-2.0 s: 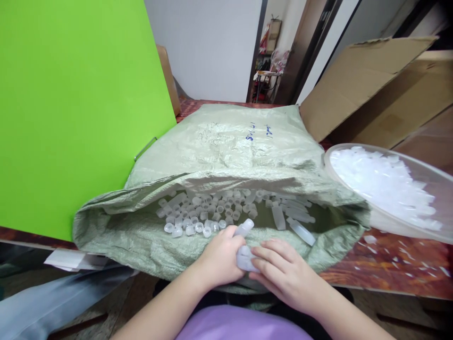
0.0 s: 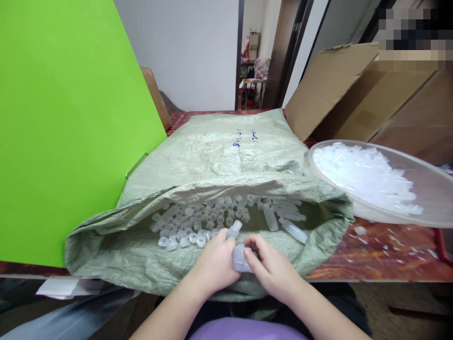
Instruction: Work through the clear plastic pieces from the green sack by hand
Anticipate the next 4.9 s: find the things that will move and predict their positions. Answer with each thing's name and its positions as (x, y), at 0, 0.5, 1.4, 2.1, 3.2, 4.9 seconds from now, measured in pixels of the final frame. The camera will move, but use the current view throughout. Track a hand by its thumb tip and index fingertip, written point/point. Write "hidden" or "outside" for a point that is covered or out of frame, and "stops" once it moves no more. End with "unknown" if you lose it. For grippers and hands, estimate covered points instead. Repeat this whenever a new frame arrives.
left hand: (239, 261)/(238, 251) (235, 269)/(237, 258) (243, 261)/(243, 258) (236, 253)/(237, 251) (236, 255)/(235, 253) (259, 300)/(257, 287)
right hand: (250, 249)/(247, 243) (250, 223)/(246, 220) (257, 251)/(269, 268) (257, 255)/(256, 254) (250, 260)/(252, 265) (295, 230)/(295, 219)

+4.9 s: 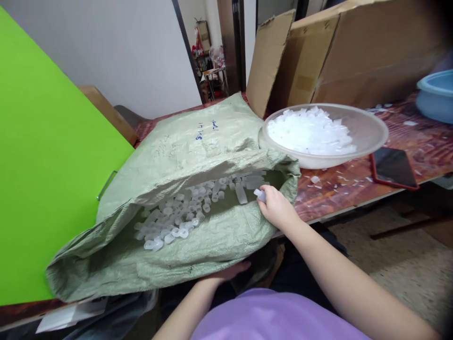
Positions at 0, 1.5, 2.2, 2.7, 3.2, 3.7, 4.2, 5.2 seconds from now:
bunch of clear plastic tubes: (260, 195) (210, 232) (197, 240) (203, 245) (204, 254) (208, 244) (207, 248) (217, 258)
small clear plastic cap: hidden hidden (205, 206) (205, 206) (205, 206) (205, 206) (205, 206) (195, 239)
left hand: (246, 266)/(245, 257) (220, 236)/(217, 220) (202, 247)/(200, 233) (206, 252)/(208, 250) (201, 263)/(209, 261) (207, 252)/(209, 246) (211, 252)/(210, 251) (217, 281)/(222, 263)
right hand: (260, 198)/(260, 190) (209, 235)/(204, 219) (220, 200)/(218, 196) (217, 247)/(207, 246) (223, 270)/(210, 267) (220, 245)/(217, 242) (213, 243)/(220, 250) (207, 245)/(200, 238)

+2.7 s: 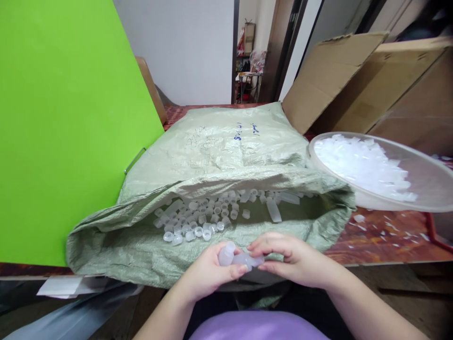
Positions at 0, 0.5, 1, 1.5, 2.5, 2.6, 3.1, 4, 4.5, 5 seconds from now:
bunch of clear plastic tubes: (238, 257) (239, 268) (240, 256) (235, 259) (250, 277) (252, 279) (256, 308) (263, 280) (277, 308) (265, 304)
small clear plastic cap: (246, 214) (246, 214) (246, 214) (246, 214) (245, 253) (250, 258) hidden hidden hidden hidden
left hand: (248, 269)/(243, 264) (244, 282)/(245, 279) (250, 270)/(244, 260) (243, 267)/(239, 264) (258, 309)/(258, 285) (259, 311)/(260, 286) (250, 330)/(252, 326) (268, 308)/(258, 294) (280, 338)/(277, 320) (276, 328)/(274, 300)
right hand: (262, 268)/(249, 262) (267, 298)/(247, 287) (259, 264)/(250, 257) (246, 256)/(251, 266) (249, 261)/(238, 249) (252, 269)/(243, 256) (270, 295)/(252, 301) (260, 272)/(256, 265) (262, 295)/(270, 287) (248, 279)/(260, 294)

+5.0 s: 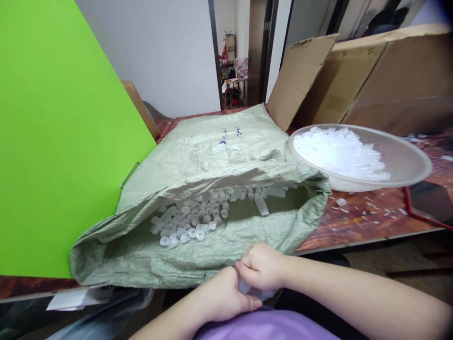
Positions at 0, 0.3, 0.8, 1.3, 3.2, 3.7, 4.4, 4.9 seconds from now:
bunch of clear plastic tubes: hidden hidden (278, 202) (271, 190) (245, 240) (234, 245) (234, 244) (237, 250)
left hand: (262, 309)/(263, 286) (272, 311)/(262, 306) unknown
right hand: (238, 269)/(250, 283) (252, 211)/(260, 210) (283, 209)/(283, 205) (271, 195)/(274, 186) (261, 212)/(241, 211) (259, 203)/(261, 200) (246, 255)/(237, 243) (261, 272)/(245, 266)

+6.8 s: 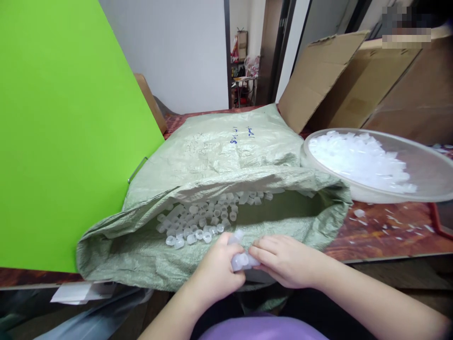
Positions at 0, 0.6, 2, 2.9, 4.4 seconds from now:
bunch of clear plastic tubes: (242, 255) (252, 260) (252, 266) (253, 262) (252, 250)
left hand: (238, 272)/(244, 270) (245, 274)/(255, 266) (249, 282)/(254, 275) (249, 279)/(253, 272) (256, 265)/(259, 259)
right hand: (259, 266)/(252, 259) (258, 200)/(258, 198) (254, 244)/(256, 247) (257, 245)/(252, 241) (266, 261)/(253, 266)

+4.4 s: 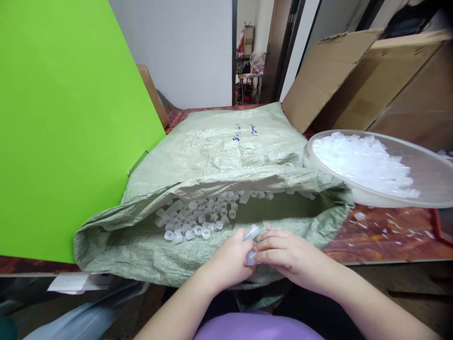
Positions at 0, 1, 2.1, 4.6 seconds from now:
left hand: (255, 264)/(257, 258) (254, 269)/(260, 260) (255, 271)/(261, 256) (261, 271)/(267, 269)
right hand: (266, 261)/(251, 264) (269, 272)/(251, 267) (262, 267)/(258, 257) (263, 205)/(264, 199)

